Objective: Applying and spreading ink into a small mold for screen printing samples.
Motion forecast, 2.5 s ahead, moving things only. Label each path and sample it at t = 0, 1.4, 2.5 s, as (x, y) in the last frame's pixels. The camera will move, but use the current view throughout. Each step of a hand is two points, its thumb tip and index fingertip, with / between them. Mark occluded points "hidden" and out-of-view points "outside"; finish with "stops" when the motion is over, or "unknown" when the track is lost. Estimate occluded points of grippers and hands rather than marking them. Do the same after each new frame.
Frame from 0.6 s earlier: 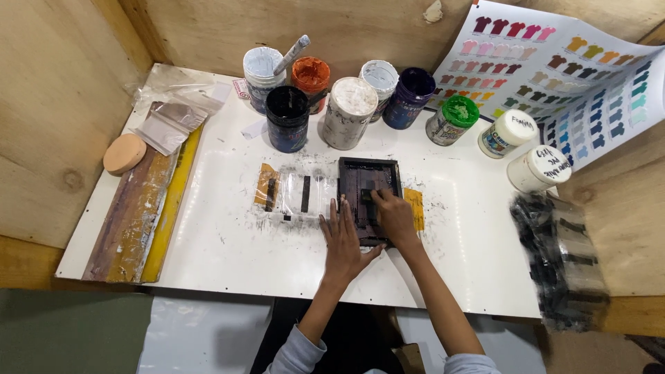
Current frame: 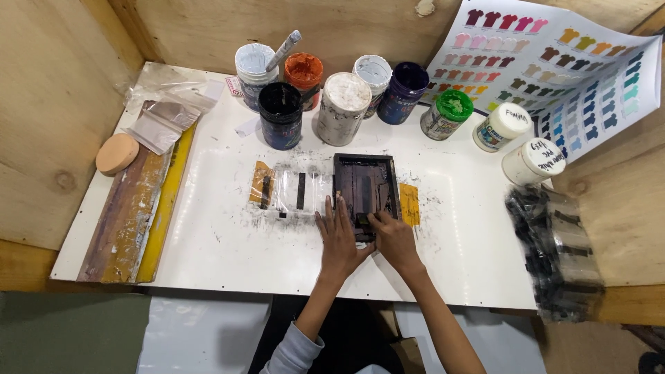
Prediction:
small black squeegee: (365, 220) (360, 207) (375, 219)
right hand: (380, 226)/(368, 219) (378, 207)/(367, 205) (393, 219)/(378, 219)

